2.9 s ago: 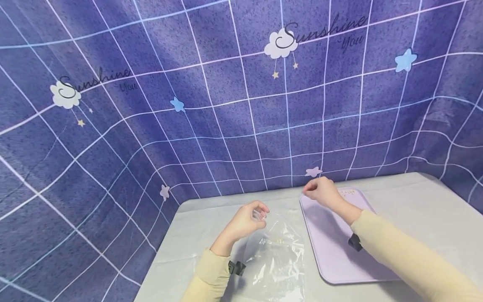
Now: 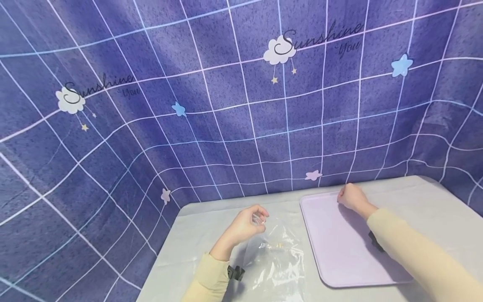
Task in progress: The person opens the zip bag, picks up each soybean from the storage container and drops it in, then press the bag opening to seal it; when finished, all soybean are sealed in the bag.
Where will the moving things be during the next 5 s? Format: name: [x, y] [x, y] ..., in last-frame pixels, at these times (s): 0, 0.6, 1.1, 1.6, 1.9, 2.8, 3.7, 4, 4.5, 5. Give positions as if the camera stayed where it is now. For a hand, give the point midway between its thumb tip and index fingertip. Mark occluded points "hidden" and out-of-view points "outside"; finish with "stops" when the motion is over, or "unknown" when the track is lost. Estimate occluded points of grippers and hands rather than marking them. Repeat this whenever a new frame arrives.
soybean: hidden [295, 211] [280, 228] hidden hidden hidden hidden hidden hidden hidden
soybean: hidden hidden hidden hidden hidden hidden [327, 197] [307, 201] [282, 221] [276, 226]
right hand: [336, 199] [292, 212] [277, 229] [281, 221] [304, 200] [349, 196] [322, 198] [303, 203] [278, 222] [274, 228]

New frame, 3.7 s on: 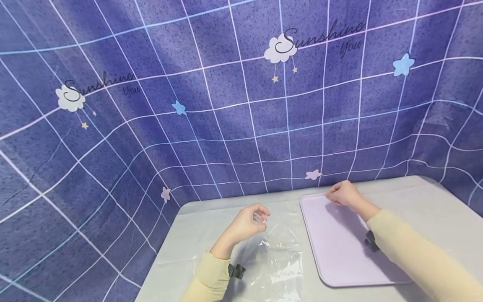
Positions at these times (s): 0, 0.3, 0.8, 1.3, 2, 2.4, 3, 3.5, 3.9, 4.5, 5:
soybean: [328, 196] [307, 201] [282, 220] [276, 225] hidden hidden hidden hidden hidden hidden hidden
soybean: hidden hidden hidden hidden hidden hidden hidden hidden [331, 196] [296, 207] [274, 228]
right hand: [322, 197] [303, 203] [278, 221] [274, 227] [312, 191] [335, 190] [340, 192] [340, 192] [327, 194] [292, 207] [271, 227]

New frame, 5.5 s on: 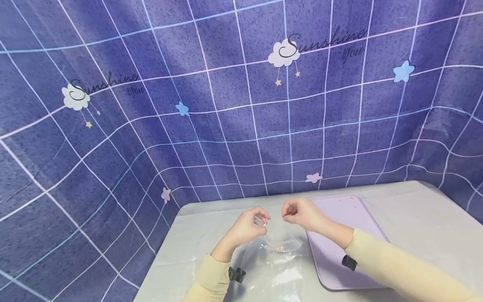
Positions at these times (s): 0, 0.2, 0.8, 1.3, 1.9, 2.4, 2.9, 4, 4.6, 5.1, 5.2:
soybean: hidden hidden hidden hidden [329, 201] [299, 206] [275, 227] hidden hidden hidden hidden
right hand: [280, 218] [294, 206] [330, 196] [334, 197] [326, 200] [296, 206] [273, 228] [329, 198] [347, 202] stops

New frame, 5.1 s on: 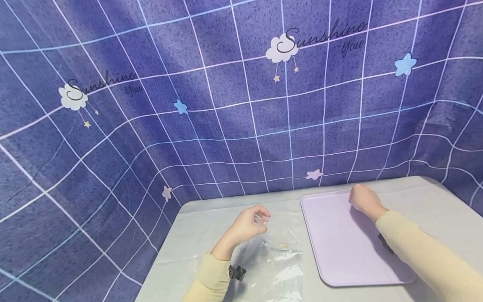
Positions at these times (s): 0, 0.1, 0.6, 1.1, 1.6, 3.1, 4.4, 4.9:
soybean: hidden [349, 202] [316, 202] [288, 215] [276, 224] hidden hidden hidden
soybean: hidden hidden hidden hidden hidden hidden [295, 203] [281, 218]
right hand: [349, 201] [346, 202] [313, 202] [285, 216] [274, 225] [348, 191] [291, 203] [277, 219]

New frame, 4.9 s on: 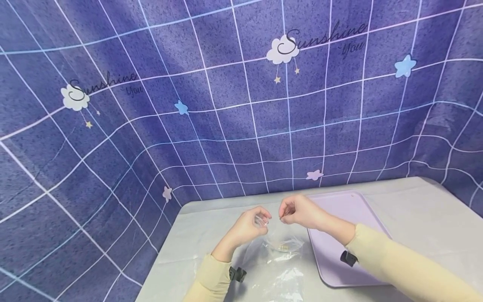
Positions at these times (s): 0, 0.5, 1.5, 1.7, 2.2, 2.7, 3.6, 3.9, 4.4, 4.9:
clear plastic zip bag: [274, 263] [273, 265] [273, 263] [273, 263] [274, 262] [274, 263] [275, 264] [275, 264] [274, 260] [278, 243]
soybean: [352, 195] [352, 195] hidden hidden [347, 198] [309, 205] [277, 231] hidden hidden hidden
left hand: [263, 224] [263, 224] [262, 225] [262, 225] [262, 224] [263, 224] [263, 224] [262, 223] [259, 217] [256, 213]
right hand: [277, 220] [287, 210] [347, 193] [348, 194] [343, 196] [304, 206] [276, 231] [286, 225] [290, 235] [292, 208]

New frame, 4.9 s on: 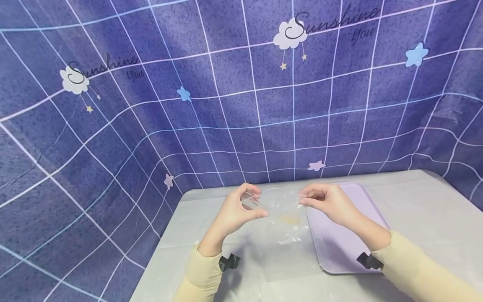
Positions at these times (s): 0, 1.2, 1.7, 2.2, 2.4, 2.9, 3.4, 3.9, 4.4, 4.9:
clear plastic zip bag: [279, 232] [282, 220] [282, 217] [280, 210] [278, 212] [278, 213] [281, 216] [283, 219] stops
left hand: [258, 203] [258, 200] [254, 189] [249, 188] [248, 187] [245, 187] [259, 176] [288, 186] [283, 188] [284, 189]
right hand: [294, 199] [304, 181] [305, 175] [305, 175] [306, 176] [304, 179] [300, 180] [293, 185] stops

